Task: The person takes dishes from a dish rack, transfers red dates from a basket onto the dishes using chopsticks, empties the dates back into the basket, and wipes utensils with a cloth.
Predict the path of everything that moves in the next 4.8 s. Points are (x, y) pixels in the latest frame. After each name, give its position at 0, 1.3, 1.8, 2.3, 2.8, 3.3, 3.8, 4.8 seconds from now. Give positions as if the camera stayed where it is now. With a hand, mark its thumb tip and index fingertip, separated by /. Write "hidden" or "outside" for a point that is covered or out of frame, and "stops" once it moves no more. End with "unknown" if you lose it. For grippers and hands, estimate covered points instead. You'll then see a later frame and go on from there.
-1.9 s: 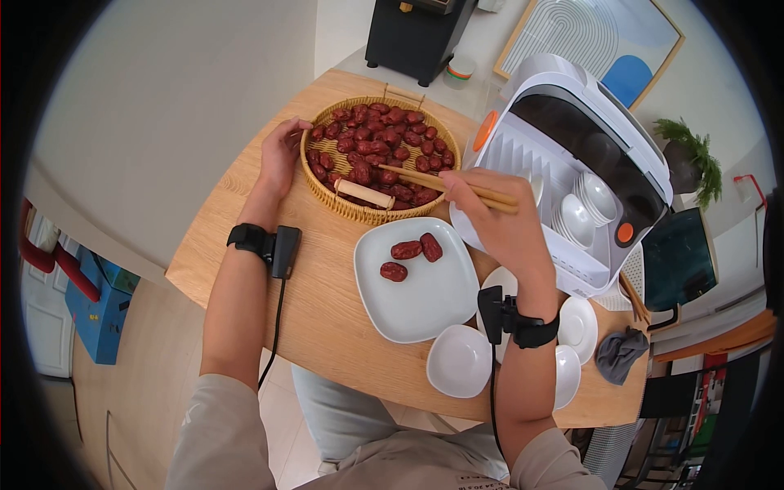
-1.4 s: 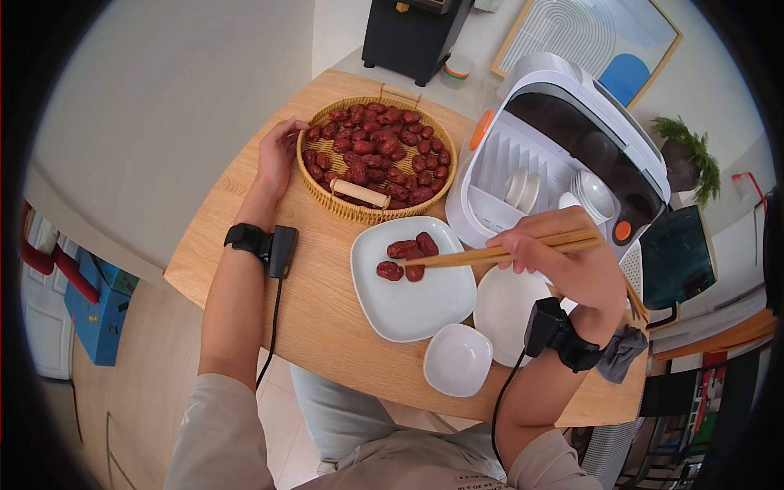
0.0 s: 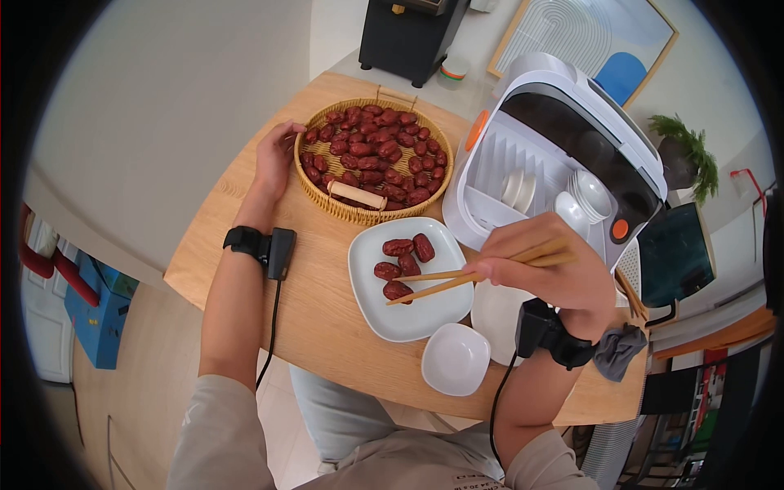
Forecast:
wooden chopsticks: (480, 272) (567, 230) (559, 281) (455, 196) (551, 222) (549, 271) (472, 194) (560, 260)
red date: hidden (494, 193) (510, 294) (511, 287) stops
red date: hidden hidden hidden hidden (463, 183) (496, 292) (503, 290) (503, 290)
right hand: (490, 266)/(495, 273) (568, 229)/(568, 226) (562, 276)/(570, 278) (456, 190)/(460, 196) (558, 223)/(561, 219) (549, 266)/(550, 274) (476, 187)/(481, 197) (561, 251)/(562, 267)

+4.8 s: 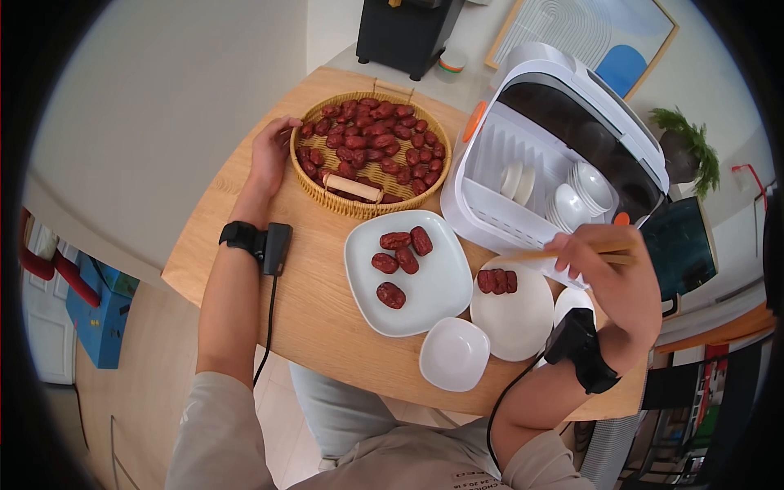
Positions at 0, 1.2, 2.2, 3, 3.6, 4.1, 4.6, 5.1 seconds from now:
wooden chopsticks: (560, 252) (550, 256) (415, 177) (558, 233) (564, 292) (548, 262) (550, 218) (432, 182)
red date: hidden (479, 249) hidden (489, 306) stops
red date: hidden hidden hidden (477, 196) (508, 275) (507, 279) stops
right hand: (561, 243)/(562, 259) (567, 251)/(566, 253) (414, 179)/(413, 178) (560, 235)/(557, 228) (569, 287)/(577, 284) (545, 252)/(552, 262) (545, 216)/(544, 214) (432, 179)/(434, 173)

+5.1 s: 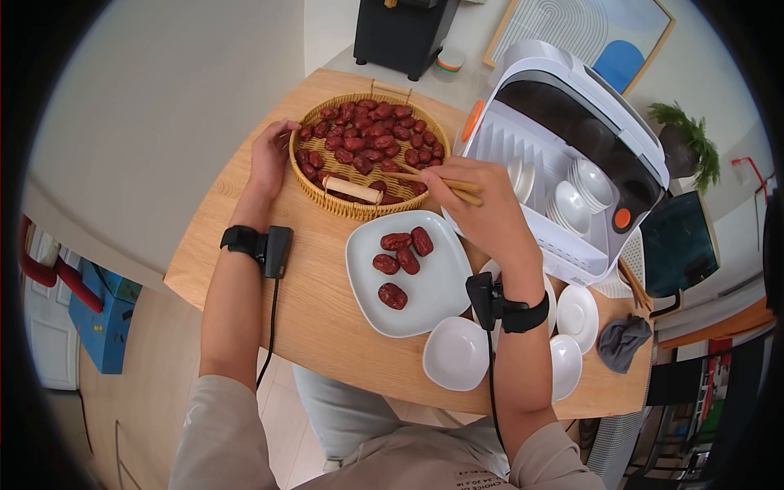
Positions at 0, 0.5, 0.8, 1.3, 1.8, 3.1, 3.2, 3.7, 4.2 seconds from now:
wooden chopsticks: (431, 183) (541, 347) (524, 375) (488, 199) (422, 179) (555, 303) (533, 247) (417, 171) (440, 179)
red date: (388, 167) (437, 278) (452, 343) (455, 351) stops
right hand: (431, 179)/(433, 174) (549, 363)/(551, 338) (525, 387)/(520, 370) (493, 217)/(492, 207) (418, 175)/(419, 171) (573, 313)/(558, 293) (548, 256)/(535, 240) (415, 179)/(414, 167) (439, 175)/(441, 172)

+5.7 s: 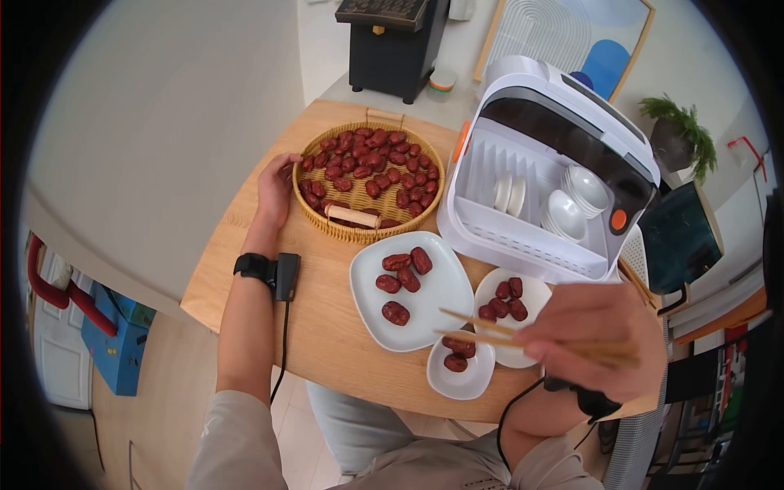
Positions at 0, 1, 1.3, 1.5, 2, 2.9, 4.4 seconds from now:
wooden chopsticks: (537, 341) (416, 194) (422, 196) (425, 200) (546, 311) (451, 189) (539, 329)
red date: (372, 189) (371, 189) (378, 194) (381, 196) (459, 261) (457, 365) (457, 365)
right hand: (538, 345)/(529, 335) (420, 190)/(419, 191) (420, 197)/(421, 193) (423, 197)/(425, 196) (550, 312)/(549, 301) (453, 186)/(453, 195) (549, 331)/(542, 326)

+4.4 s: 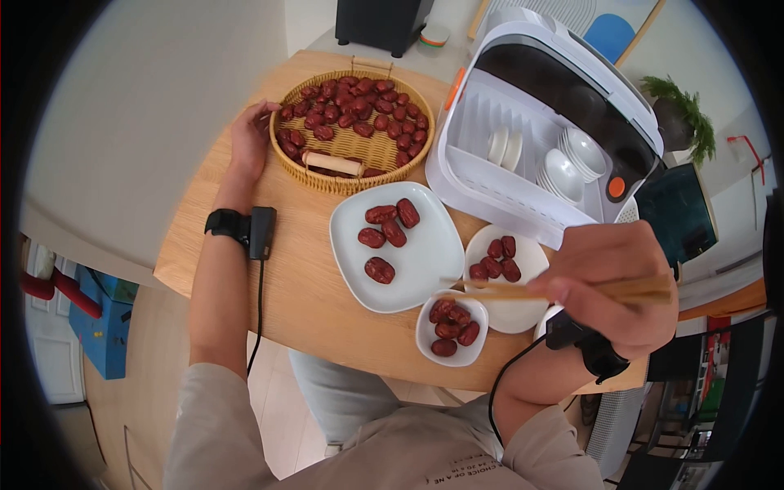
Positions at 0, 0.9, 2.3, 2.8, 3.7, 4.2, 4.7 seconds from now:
wooden chopsticks: (551, 290) (425, 121) (398, 114) (406, 131) (590, 268) (370, 86) (386, 121)
red date: hidden (373, 107) hidden hidden (554, 328) stops
red date: hidden hidden hidden (389, 138) (564, 333) stops
left hand: (257, 101)/(274, 104) (257, 102)/(275, 105) (256, 103)/(272, 106) (256, 101)/(272, 105) (275, 102)/(278, 98) stops
right hand: (563, 293)/(555, 288) (432, 130)/(432, 122) (389, 102)/(407, 116) (412, 116)/(425, 129) (628, 280)/(606, 277) (365, 75)/(376, 90) (379, 110)/(393, 122)

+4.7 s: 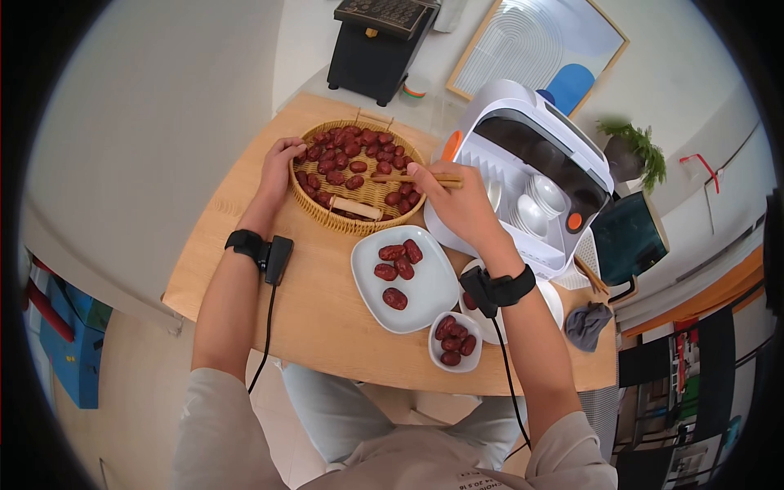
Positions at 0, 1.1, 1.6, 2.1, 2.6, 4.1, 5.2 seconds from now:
wooden chopsticks: (416, 179) (579, 383) (490, 231) (407, 162) (408, 158) (518, 247) (578, 297)
red date: (380, 176) (549, 343) stops
red date: hidden hidden hidden hidden (361, 165) hidden (551, 350)
right hand: (416, 171)/(418, 179) (599, 389)/(588, 389) (493, 234)/(486, 231) (399, 160)/(398, 167) (407, 155)/(406, 168) (518, 248)/(506, 251) (592, 303)/(584, 296)

